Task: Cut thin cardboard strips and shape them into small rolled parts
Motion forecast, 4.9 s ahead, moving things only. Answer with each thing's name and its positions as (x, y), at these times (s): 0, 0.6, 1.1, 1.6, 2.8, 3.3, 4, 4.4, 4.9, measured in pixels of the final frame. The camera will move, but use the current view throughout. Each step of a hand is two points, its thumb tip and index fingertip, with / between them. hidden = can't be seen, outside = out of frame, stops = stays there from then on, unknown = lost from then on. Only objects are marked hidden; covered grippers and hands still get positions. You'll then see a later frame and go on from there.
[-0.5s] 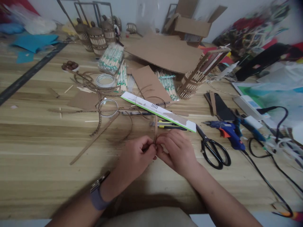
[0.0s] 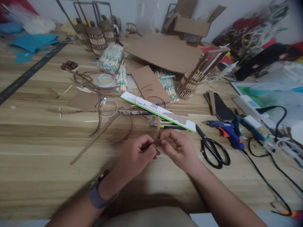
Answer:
thin corrugated cardboard strip: (156, 144) (154, 140) (151, 138) (153, 140) (152, 138) (152, 137) (152, 132) stops
flat brown paper liner strip: (158, 129) (161, 127) (160, 122) (165, 125) (153, 123) (153, 122) (155, 121) (154, 122) (154, 124)
left hand: (153, 147)/(156, 152) (154, 142)/(161, 135) (153, 138)/(159, 134) (150, 142)/(157, 137) (154, 137)/(158, 130) (152, 139)/(157, 131) (154, 136)/(161, 130) (153, 136)/(159, 126) (156, 137)/(160, 127)
right hand: (164, 140)/(163, 144) (158, 141)/(156, 144) (155, 140)/(151, 140) (156, 141)/(154, 145) (157, 141)/(154, 143) (159, 139)/(156, 141) (158, 140)/(155, 140) (157, 141)/(151, 142) (159, 140)/(154, 139)

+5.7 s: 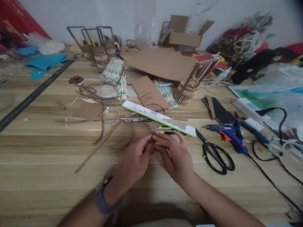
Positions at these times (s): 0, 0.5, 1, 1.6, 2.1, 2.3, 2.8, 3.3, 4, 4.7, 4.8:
thin corrugated cardboard strip: (151, 140) (152, 140) (152, 140) (151, 140) (151, 142) (146, 154) (169, 161) (176, 111) (152, 127) (149, 127) (149, 127)
black scissors: (213, 151) (213, 151) (213, 151) (213, 151) (213, 151) (213, 151) (213, 151) (213, 151) (211, 150) (210, 196) (202, 192)
flat brown paper liner strip: (153, 136) (159, 140) (158, 141) (156, 139) (169, 139) (212, 116) (203, 121) stops
left hand: (155, 142)/(160, 136) (153, 142)/(160, 137) (154, 143)/(160, 138) (154, 142)/(159, 139) (153, 141)/(157, 142) (152, 139)/(152, 144) (170, 166)/(171, 168) (119, 117)/(119, 98) (163, 148)/(161, 138) (162, 150)/(155, 130) (162, 150)/(155, 129)
right hand: (159, 145)/(155, 146) (162, 144)/(158, 144) (160, 143)/(157, 144) (160, 145)/(156, 145) (169, 135)/(166, 138) (211, 114)/(207, 118) (178, 152)/(179, 160) (199, 135)/(199, 138) (215, 159)/(217, 161) (194, 206)/(186, 174) (185, 199)/(179, 179)

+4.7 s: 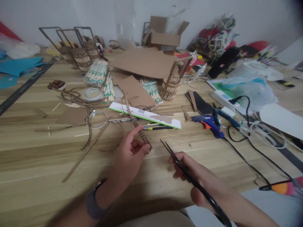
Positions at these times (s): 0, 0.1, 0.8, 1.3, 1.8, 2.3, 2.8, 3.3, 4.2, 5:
thin corrugated cardboard strip: (136, 125) (135, 125) (135, 126) (136, 126) (136, 125) (135, 129) (136, 131) (136, 131) (140, 132) (136, 132)
black scissors: (189, 177) (183, 175) (162, 169) (162, 168) (161, 167) (160, 174) (160, 175) (157, 173) (159, 174) (156, 175)
left hand: (149, 144)/(143, 127) (149, 144)/(142, 126) (147, 147)/(142, 128) (146, 148)/(143, 129) (147, 148)/(141, 129) (141, 137)/(140, 150) (143, 142)/(142, 155) (142, 142)/(143, 155) (147, 146)/(148, 156) (139, 141)/(140, 153)
right hand: (178, 189)/(172, 163) (171, 185)/(166, 169) (156, 175)/(152, 169) (156, 173)/(149, 169) (151, 170)/(151, 169) (147, 182)/(149, 173) (149, 185)/(148, 171) (145, 179)/(148, 172) (141, 175)/(155, 176) (145, 176)/(153, 178)

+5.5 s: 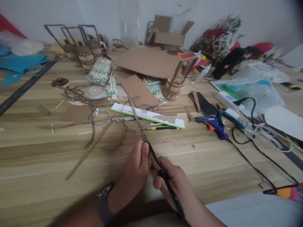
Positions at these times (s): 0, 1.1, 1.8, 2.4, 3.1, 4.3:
thin corrugated cardboard strip: (143, 133) (145, 134) (141, 136) (141, 138) (141, 134) (58, 162)
black scissors: (162, 175) (164, 172) (162, 177) (160, 176) (201, 133) (205, 138)
left hand: (146, 144)/(147, 155) (150, 147)/(151, 161) (144, 143)/(145, 155) (143, 144)/(143, 156) (146, 133)/(143, 139) (66, 153)/(60, 164)
right hand: (147, 176)/(156, 176) (153, 176)/(152, 172) (148, 188)/(151, 175) (147, 179)/(149, 179) (201, 136)/(201, 131) (145, 147)/(142, 149)

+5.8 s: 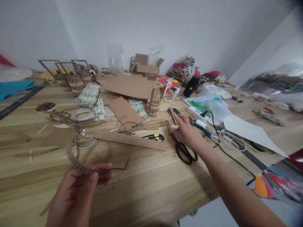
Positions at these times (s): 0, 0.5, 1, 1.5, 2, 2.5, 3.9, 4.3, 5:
thin corrugated cardboard strip: hidden (73, 209) (104, 181) (87, 181) (85, 179) (85, 178) (81, 178) stops
right hand: (170, 129)/(171, 115) (123, 182)/(126, 187) (139, 173)/(139, 178) (140, 154)/(135, 160) (138, 155)/(137, 159) (137, 156)/(135, 159) (138, 157)/(135, 159) (135, 157)/(136, 161) (138, 156)/(136, 159)

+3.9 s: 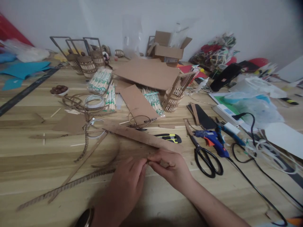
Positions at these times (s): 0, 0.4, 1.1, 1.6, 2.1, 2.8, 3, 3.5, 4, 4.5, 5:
left hand: (143, 165)/(148, 165) (142, 166)/(147, 167) (142, 164)/(147, 166) (144, 167)/(149, 172) (144, 166)/(150, 168) (144, 168)/(149, 166) (143, 169)/(150, 169) (144, 167)/(148, 165) (144, 170)/(150, 170) (145, 170)/(150, 175) (146, 171)/(153, 172)
right hand: (150, 161)/(146, 162) (147, 162)/(147, 166) (150, 160)/(148, 163) (151, 165)/(151, 171) (149, 162)/(148, 165) (151, 161)/(150, 164) (149, 163)/(150, 167) (149, 163)/(147, 165) (151, 166)/(154, 170) (150, 165)/(154, 172) (148, 163)/(150, 168)

